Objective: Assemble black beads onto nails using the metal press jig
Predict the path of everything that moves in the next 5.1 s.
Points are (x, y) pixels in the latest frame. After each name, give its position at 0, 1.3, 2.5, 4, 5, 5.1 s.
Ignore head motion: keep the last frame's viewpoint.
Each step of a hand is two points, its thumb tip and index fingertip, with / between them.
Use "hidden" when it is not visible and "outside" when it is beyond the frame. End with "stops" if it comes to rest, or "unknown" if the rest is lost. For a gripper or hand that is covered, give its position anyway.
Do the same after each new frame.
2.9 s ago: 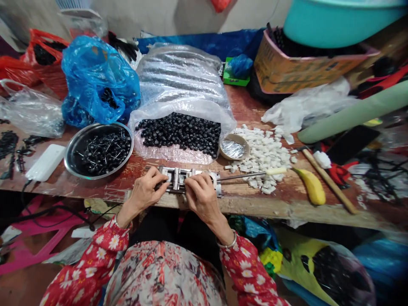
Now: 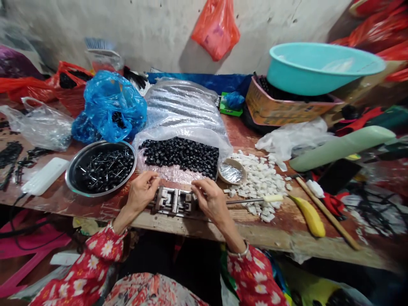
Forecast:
left hand: (158, 179)/(160, 177) (160, 185)/(165, 182) (167, 193)/(169, 194) (161, 181)/(164, 181) (157, 186)/(159, 184) (156, 187)/(158, 185)
right hand: (192, 187)/(190, 186) (191, 196)/(189, 196) (187, 196)/(186, 198) (229, 167)/(224, 170) (222, 177)/(224, 181) (224, 176)/(224, 179)

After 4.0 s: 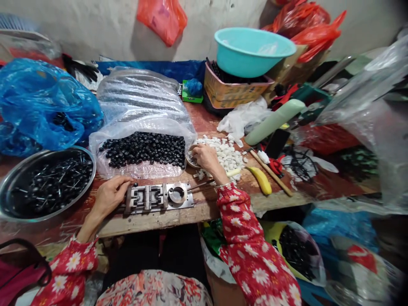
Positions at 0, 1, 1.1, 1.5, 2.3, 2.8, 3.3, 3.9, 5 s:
silver metal pin: hidden hidden hidden hidden (193, 150) (198, 153) (166, 187) (143, 194) (142, 195)
left hand: (129, 182)/(133, 182) (125, 189)/(128, 186) (124, 190)/(127, 187) (123, 191)/(126, 187) (120, 195)/(123, 191) (120, 198)/(124, 193) (139, 196)/(143, 190) (130, 199)/(135, 195) (136, 206)/(138, 203)
right hand: (196, 154)/(192, 158) (190, 165)/(193, 168) (192, 164)/(192, 166) (203, 155)/(199, 158) (200, 155)/(197, 158) (205, 155)/(201, 158) (170, 186)/(167, 191) (151, 192)/(150, 195) (152, 190)/(149, 195)

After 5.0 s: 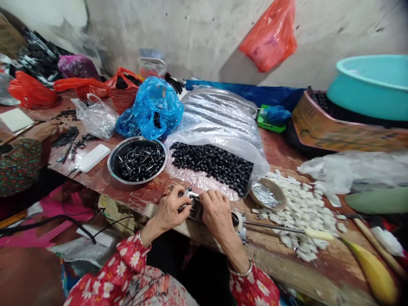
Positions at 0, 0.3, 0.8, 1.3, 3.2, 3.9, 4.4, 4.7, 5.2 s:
single black bead: (189, 189) (189, 189) (189, 189) (189, 189) (189, 189) (189, 189) (191, 186) (193, 181) (193, 179)
left hand: (187, 205)/(189, 203) (186, 205)/(188, 201) (187, 205)/(188, 200) (187, 206)/(188, 201) (186, 210)/(187, 205) (185, 197)/(186, 192) (190, 185)/(189, 186) (190, 185)/(192, 187) (192, 182)/(194, 179)
right hand: (205, 198)/(200, 201) (207, 203)/(203, 206) (202, 206)/(199, 208) (239, 217)/(236, 215) (219, 242)/(216, 237) (266, 224)/(264, 219) (256, 224)/(251, 219) (254, 225)/(249, 222) (252, 213)/(247, 210)

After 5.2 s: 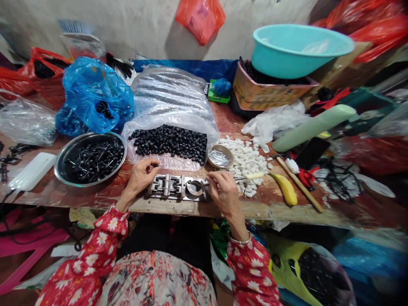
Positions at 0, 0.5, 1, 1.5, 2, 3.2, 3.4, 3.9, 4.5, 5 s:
metal press lever with cream handle: (235, 178) (235, 180) (237, 182) (240, 203) (241, 206) (218, 237) (218, 240) (211, 243) (199, 243) (194, 242)
left hand: (157, 168)/(159, 164) (156, 166)/(158, 165) (157, 168)/(157, 168) (159, 186)/(161, 187) (160, 187)/(162, 181) (164, 197)/(160, 173) (165, 198)/(160, 172) (166, 199)/(161, 173) (167, 201)/(160, 173) (162, 191)/(160, 172)
right hand: (209, 178)/(206, 177) (227, 175)/(228, 172) (232, 181)/(233, 179) (237, 204)/(236, 197) (240, 206)/(237, 201) (219, 238)/(208, 233) (216, 240)/(207, 236) (209, 242)/(202, 240) (196, 245)/(190, 241) (190, 246)/(183, 241)

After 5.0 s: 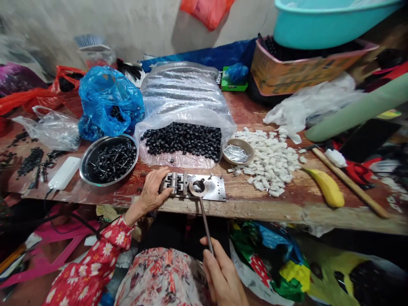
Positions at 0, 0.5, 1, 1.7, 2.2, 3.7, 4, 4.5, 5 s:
metal press lever with cream handle: (210, 242) (247, 222) (261, 202) (259, 196) (254, 176) stops
left hand: (173, 189)/(171, 171) (171, 188)/(176, 184) (171, 185)/(172, 184) (123, 148)/(123, 146) (171, 161)/(173, 160) (169, 182)/(171, 177) (170, 183)/(172, 179) (169, 186)/(171, 183) (168, 185)/(171, 184)
right hand: (204, 246)/(197, 241) (249, 227)/(247, 221) (247, 198)/(245, 193) (241, 196)/(241, 187) (225, 175)/(223, 175) (199, 163)/(195, 163) (194, 184)/(190, 186) (187, 187)/(187, 188) (188, 188)/(188, 189)

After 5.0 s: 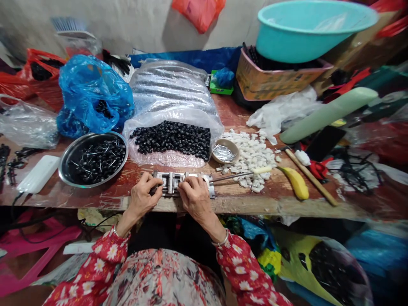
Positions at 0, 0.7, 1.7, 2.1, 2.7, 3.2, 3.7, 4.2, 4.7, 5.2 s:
left hand: (160, 186)/(162, 184) (161, 152)/(164, 149) (161, 176)/(162, 174) stops
right hand: (180, 187)/(179, 189) (193, 153)/(188, 153) (186, 179)/(183, 180) (185, 180)/(180, 181) (181, 178)/(179, 179) (181, 177)/(180, 179) (210, 160)/(204, 161) (225, 146)/(219, 149) (225, 147)/(222, 148) (226, 149)/(225, 151)

